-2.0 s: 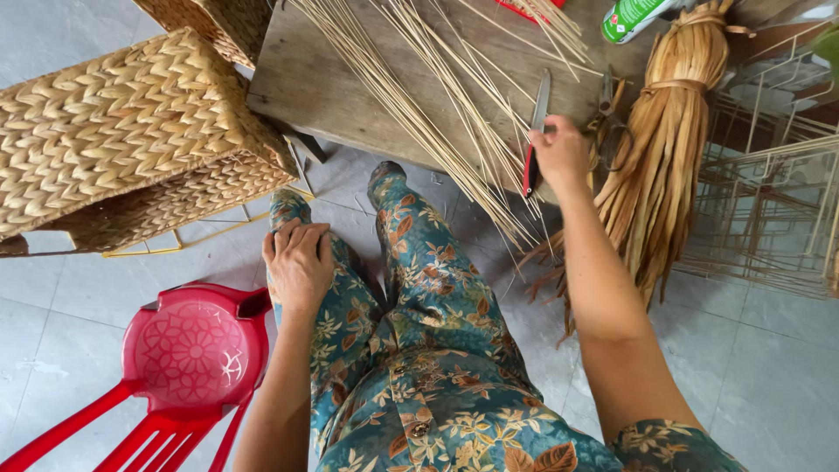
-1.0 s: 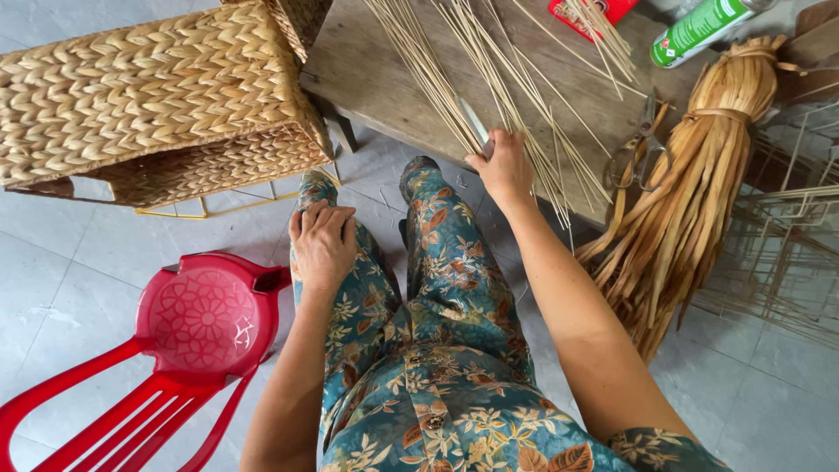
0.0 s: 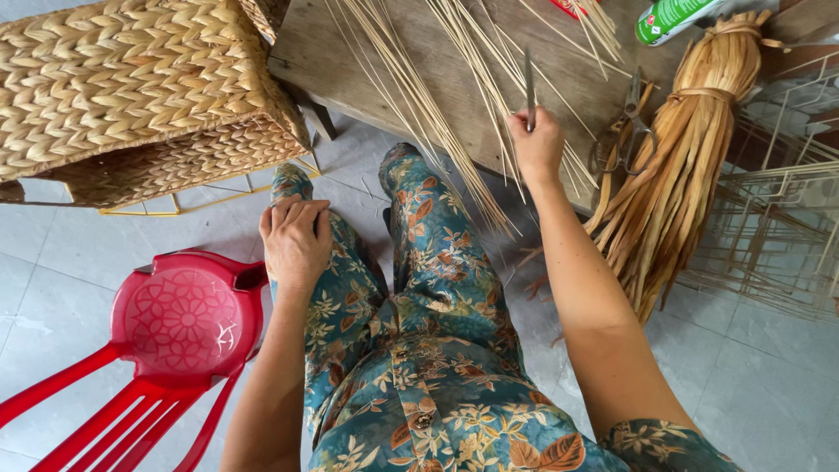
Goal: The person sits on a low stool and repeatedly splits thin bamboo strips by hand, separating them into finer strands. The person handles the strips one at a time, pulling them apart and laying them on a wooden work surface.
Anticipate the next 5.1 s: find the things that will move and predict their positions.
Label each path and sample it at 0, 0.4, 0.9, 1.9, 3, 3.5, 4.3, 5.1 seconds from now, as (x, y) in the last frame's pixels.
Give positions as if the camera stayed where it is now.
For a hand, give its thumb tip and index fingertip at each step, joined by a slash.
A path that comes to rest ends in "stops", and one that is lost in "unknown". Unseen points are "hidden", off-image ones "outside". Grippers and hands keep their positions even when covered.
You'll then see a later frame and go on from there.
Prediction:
red-handled knife: (531, 115) (439, 125) (456, 111) (573, 108) (452, 178) (477, 224) (430, 287) (516, 223)
bundle of long bamboo strips: (422, 98) (395, 67) (404, 57) (452, 137) stops
thin bamboo strip: hidden hidden hidden (529, 93) (425, 142) (409, 163) (515, 173) (426, 266)
left hand: (325, 211)/(325, 206) (327, 209)/(327, 203) (321, 211)/(321, 206) (323, 213)/(322, 207) (431, 245)/(425, 220) (373, 274)/(384, 263) (368, 320)/(378, 305) (297, 360)/(308, 345)
right hand: (510, 119)/(519, 121) (413, 143)/(445, 109) (447, 120)/(462, 110) (544, 102)/(542, 100) (428, 180)/(425, 183) (475, 221)/(461, 199) (414, 297)/(406, 262) (512, 222)/(506, 203)

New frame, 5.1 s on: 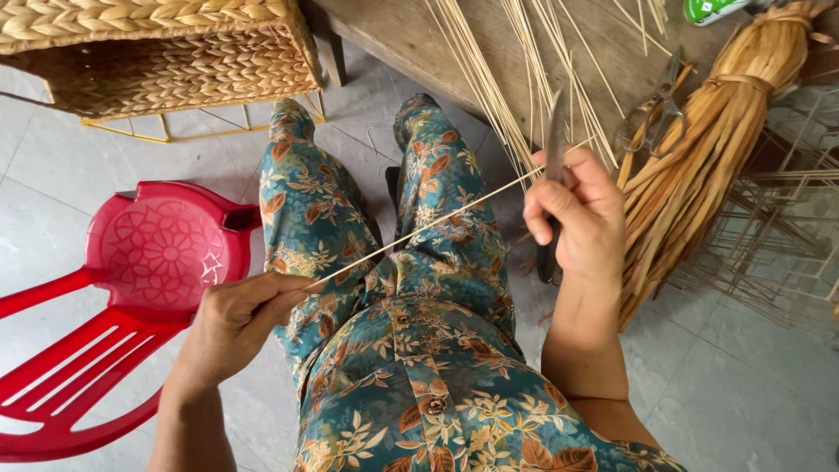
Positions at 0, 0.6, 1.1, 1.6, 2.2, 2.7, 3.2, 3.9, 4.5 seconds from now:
red-handled knife: (552, 184) (424, 253) (482, 200) (554, 205) (468, 201) (583, 180) (453, 252) (488, 210) (459, 223)
thin bamboo strip: (448, 216) (515, 129) (499, 159) (408, 149) (481, 165) (449, 207) (356, 190) (388, 184) (422, 208)
left hand: (294, 296)/(308, 282) (349, 247)/(356, 232) (344, 261)/(346, 248) (302, 251)/(307, 241) (350, 260)/(358, 252) (305, 272)/(316, 264) (319, 189)/(319, 183) (339, 213)/(337, 184) (385, 231)/(387, 225)
right hand: (549, 182)/(545, 161) (420, 258)/(404, 200) (477, 198)/(465, 175) (557, 175)/(563, 125) (467, 207)/(452, 179) (587, 160)/(577, 135) (452, 258)/(423, 228) (488, 209)/(471, 166) (445, 215)/(434, 190)

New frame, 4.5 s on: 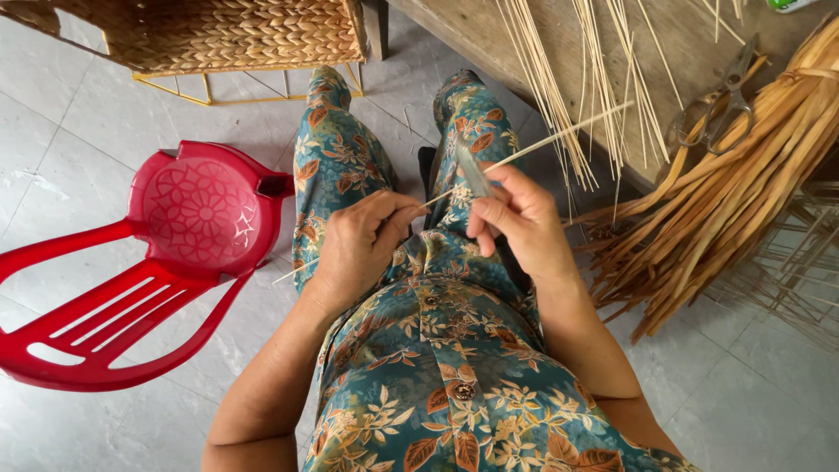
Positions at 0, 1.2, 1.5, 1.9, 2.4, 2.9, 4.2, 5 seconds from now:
red-handled knife: (490, 210) (528, 187) (579, 174) (520, 218) (512, 198) (586, 176) (582, 183) (572, 181)
thin bamboo strip: (454, 191) (490, 182) (490, 191) (455, 172) (475, 192) (473, 194) (402, 194) (437, 174)
left hand: (414, 212)/(416, 206) (412, 211)/(413, 207) (403, 216)/(403, 207) (402, 196)/(413, 200) (412, 212)/(417, 214) (382, 221)/(390, 223) (372, 208)/(382, 209) (374, 207)/(379, 204)
right hand: (476, 201)/(467, 173) (516, 179)/(509, 150) (578, 152)/(576, 125) (509, 215)/(501, 157) (499, 188)/(491, 160) (587, 152)/(582, 129) (585, 162)/(584, 127) (584, 151)/(577, 129)

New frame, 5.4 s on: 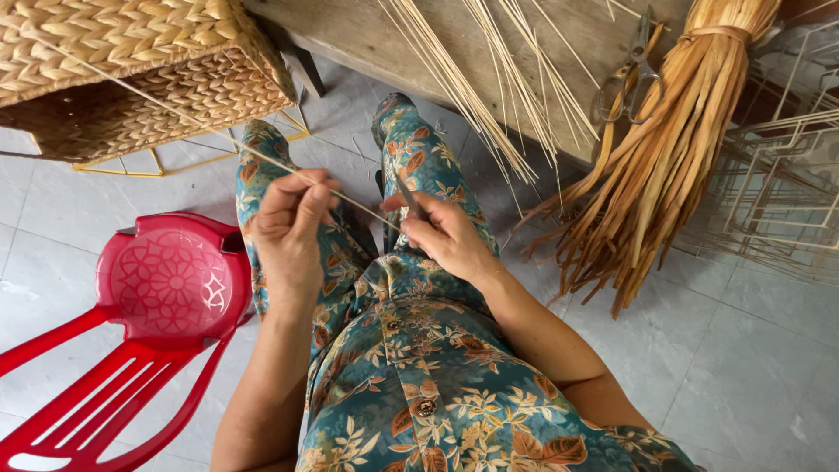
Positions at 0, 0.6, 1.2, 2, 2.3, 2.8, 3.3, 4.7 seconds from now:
red-handled knife: (425, 220) (527, 85) (521, 60) (559, 40) (570, 46) (602, 56) (518, 154) (455, 213)
loose bunch of bamboo strips: (524, 72) (524, 72) (497, 5) outside (530, 11) (530, 29) stops
thin bamboo strip: (216, 131) (476, 38) (490, 42) stops
thin bamboo strip: hidden hidden hidden hidden hidden (564, 39) (477, 153) (387, 228)
left hand: (318, 189)/(318, 177) (310, 186)/(314, 177) (316, 178)/(319, 171) (314, 178)/(318, 176) (312, 180)/(315, 172) (311, 181)/(316, 173) (368, 193)/(375, 177) (350, 278)/(357, 269)
right hand: (403, 226)/(393, 217) (506, 86)/(516, 86) (507, 55)/(511, 59) (544, 45)/(555, 43) (547, 53)/(555, 50) (577, 58)/(575, 59) (498, 158)/(504, 153) (434, 198)/(424, 176)

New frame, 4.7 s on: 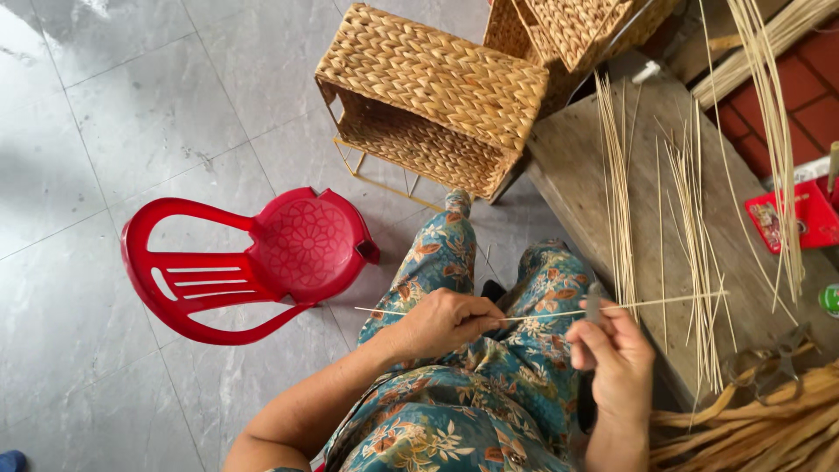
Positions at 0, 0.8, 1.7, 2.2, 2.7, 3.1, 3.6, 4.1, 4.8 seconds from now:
red-handled knife: (590, 347) (555, 358) (672, 397) (565, 348) (661, 389) (576, 353) (654, 387) (578, 362) (620, 340)
thin bamboo strip: (540, 315) (589, 333) (485, 311) (535, 317) (503, 322) (543, 319) (500, 316) (443, 160) (590, 290)
left hand: (498, 324)/(502, 322) (511, 340)/(516, 335) (481, 315)/(485, 315) (526, 321)/(534, 316) (490, 323)/(497, 321) (523, 320)/(531, 316) (484, 315)/(492, 314) (490, 201)/(491, 192) (541, 323)/(558, 306)
right hand: (584, 325)/(586, 305) (553, 342)/(548, 317) (698, 358)/(688, 344) (568, 332)/(559, 314) (688, 353)/(682, 335) (576, 340)/(574, 309) (679, 355)/(670, 335) (578, 352)/(562, 323) (630, 317)/(617, 292)

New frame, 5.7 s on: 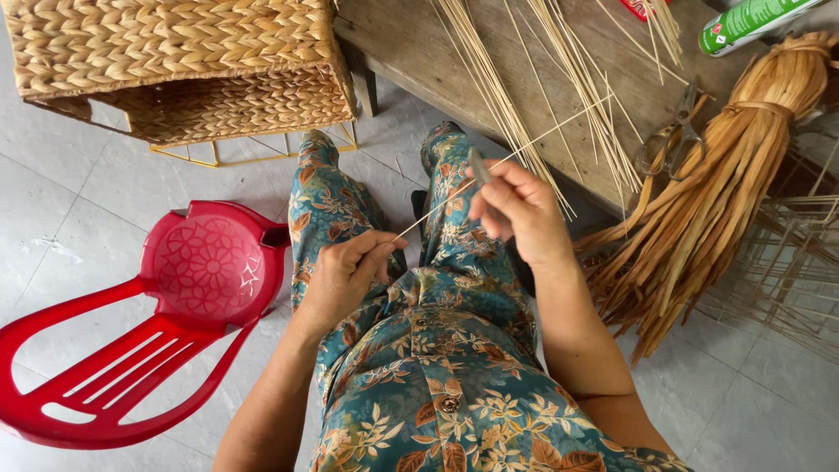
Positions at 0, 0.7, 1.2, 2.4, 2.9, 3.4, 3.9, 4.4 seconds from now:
red-handled knife: (494, 203) (553, 218) (540, 221) (462, 235) (516, 217) (552, 237) (545, 221) (491, 240)
thin bamboo strip: (452, 197) (423, 191) (440, 222) (438, 208) (424, 224) (384, 234) (411, 242) (437, 218)
left hand: (389, 244)/(399, 242) (368, 243)/(379, 236) (382, 261)/(396, 264) (409, 229)/(419, 232) (387, 243)/(399, 248) (364, 247)/(377, 250) (378, 260)/(388, 263) (399, 238)/(410, 242)
right hand: (487, 184)/(472, 174) (547, 180)/(546, 144) (537, 177)/(524, 170) (453, 213)/(442, 201) (513, 185)/(501, 177) (554, 200)/(557, 159) (544, 188)/(534, 176) (486, 220)/(478, 190)

